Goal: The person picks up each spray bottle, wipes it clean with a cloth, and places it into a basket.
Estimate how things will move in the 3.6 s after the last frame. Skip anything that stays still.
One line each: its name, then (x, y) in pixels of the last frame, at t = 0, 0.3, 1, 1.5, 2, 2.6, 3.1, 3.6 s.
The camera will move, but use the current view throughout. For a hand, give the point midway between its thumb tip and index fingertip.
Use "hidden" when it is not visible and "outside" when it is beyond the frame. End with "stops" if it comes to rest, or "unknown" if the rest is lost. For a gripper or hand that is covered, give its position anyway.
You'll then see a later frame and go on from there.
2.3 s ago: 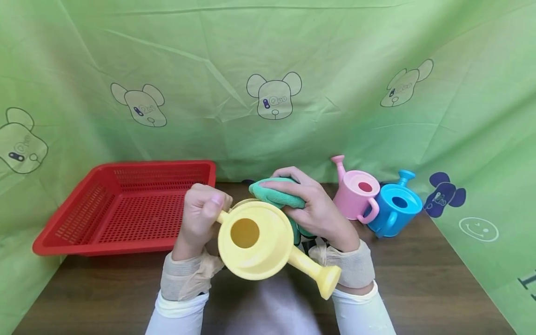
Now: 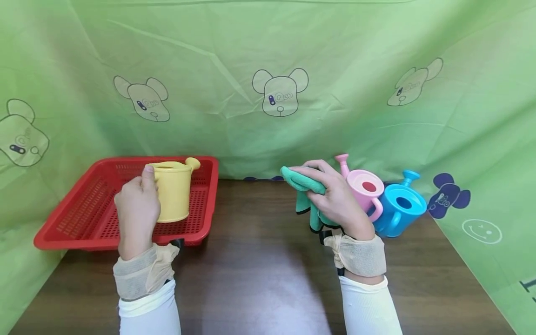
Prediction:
yellow watering can: (172, 192) (175, 194) (184, 203) stops
green cloth with black trim: (307, 192) (306, 193) (304, 191) (303, 193) (303, 192) (304, 192) (310, 187) (366, 172)
left hand: (154, 180) (161, 186) (178, 196) (175, 209) (178, 220) (179, 227) (182, 170) (248, 173)
right hand: (306, 179) (303, 181) (301, 181) (301, 181) (301, 182) (302, 181) (313, 173) (374, 152)

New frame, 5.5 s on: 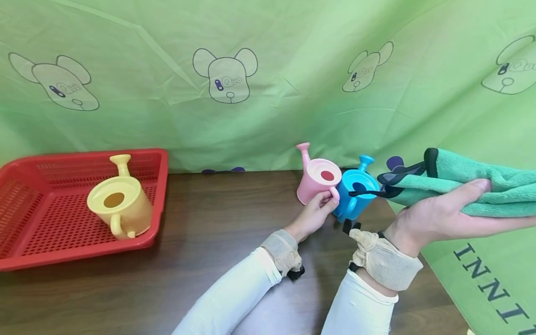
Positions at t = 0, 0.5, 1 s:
pink watering can: (319, 181) (306, 188) (269, 182)
left hand: (343, 198) (299, 187) (250, 185)

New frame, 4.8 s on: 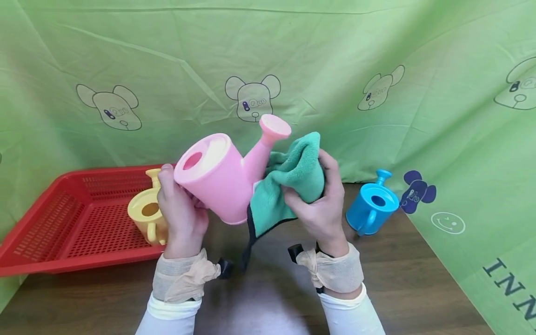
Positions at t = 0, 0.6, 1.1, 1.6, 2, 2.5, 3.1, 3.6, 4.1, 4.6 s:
pink watering can: (216, 178) (225, 173) (240, 170) (233, 168) (229, 170) (224, 171) (224, 170) (219, 167) (215, 166) (225, 167)
green cloth with black trim: (287, 180) (290, 164) (277, 155) (275, 168) (276, 172) (282, 171) (279, 171) (271, 177) (260, 184) (264, 181)
left hand: (178, 175) (187, 172) (209, 183) (196, 183) (191, 181) (187, 182) (187, 183) (183, 181) (180, 180) (191, 182)
right hand: (304, 168) (309, 153) (285, 156) (279, 158) (283, 157) (296, 153) (290, 154) (279, 159) (266, 167) (274, 160)

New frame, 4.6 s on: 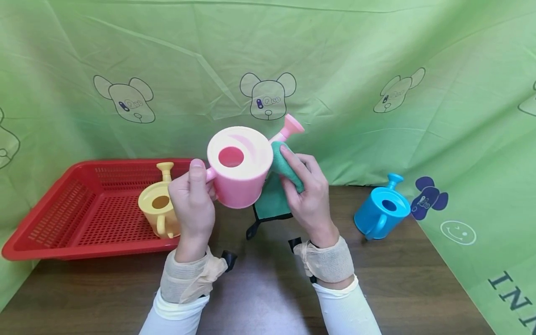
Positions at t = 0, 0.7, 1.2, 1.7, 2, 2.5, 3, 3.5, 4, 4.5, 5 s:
pink watering can: (240, 166) (241, 166) (234, 167) (230, 166) (221, 162) (212, 159) (207, 157) (204, 153) (205, 151) (213, 153) (226, 160)
green cloth with black trim: (277, 181) (279, 182) (275, 186) (271, 190) (267, 195) (265, 199) (263, 202) (263, 201) (259, 203) (257, 202) (260, 196)
left hand: (205, 179) (208, 180) (199, 177) (194, 175) (187, 175) (175, 176) (170, 177) (169, 177) (174, 177) (184, 177) (202, 173)
right hand: (288, 161) (289, 161) (283, 167) (277, 173) (270, 177) (265, 181) (263, 182) (261, 183) (258, 184) (258, 182) (264, 177)

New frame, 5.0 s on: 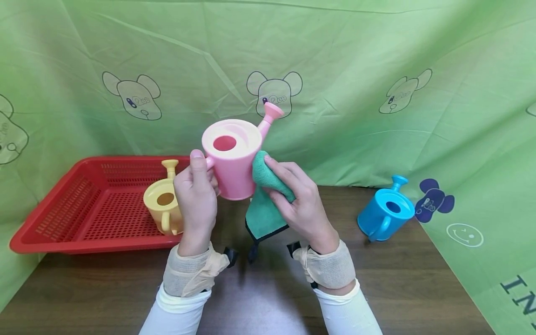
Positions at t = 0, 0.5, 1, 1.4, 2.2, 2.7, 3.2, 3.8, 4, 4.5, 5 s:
pink watering can: (233, 157) (233, 158) (224, 154) (214, 148) (208, 144) (208, 144) (216, 146) (228, 151) stops
green cloth with black trim: (265, 194) (264, 195) (260, 201) (257, 203) (256, 205) (255, 204) (252, 205) (257, 198) (257, 197) (255, 199) (249, 202)
left hand: (208, 170) (213, 168) (203, 168) (189, 168) (186, 169) (188, 169) (197, 170) (214, 169) (218, 170) (222, 172) (224, 173)
right hand: (270, 175) (266, 178) (259, 183) (254, 187) (252, 188) (250, 189) (249, 190) (259, 180) (261, 179) (257, 181) (249, 185)

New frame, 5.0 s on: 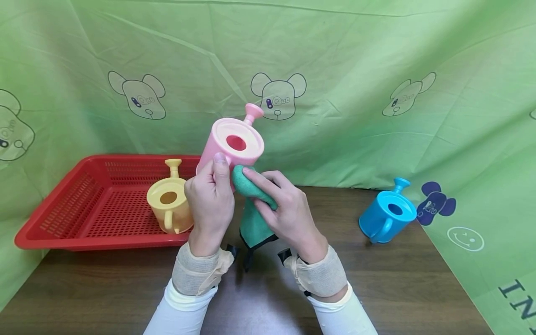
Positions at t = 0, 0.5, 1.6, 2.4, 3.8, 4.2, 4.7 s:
pink watering can: (233, 150) (223, 141) (208, 143) (227, 154) (239, 163) (234, 166) (234, 185)
green cloth with black trim: (253, 203) (247, 209) (261, 203) (270, 195) (295, 179) (299, 178) (302, 178)
left hand: (228, 173) (211, 171) (179, 174) (191, 172) (203, 178) (196, 185) (193, 190)
right hand: (252, 185) (243, 194) (260, 183) (277, 171) (317, 152) (316, 155) (313, 157)

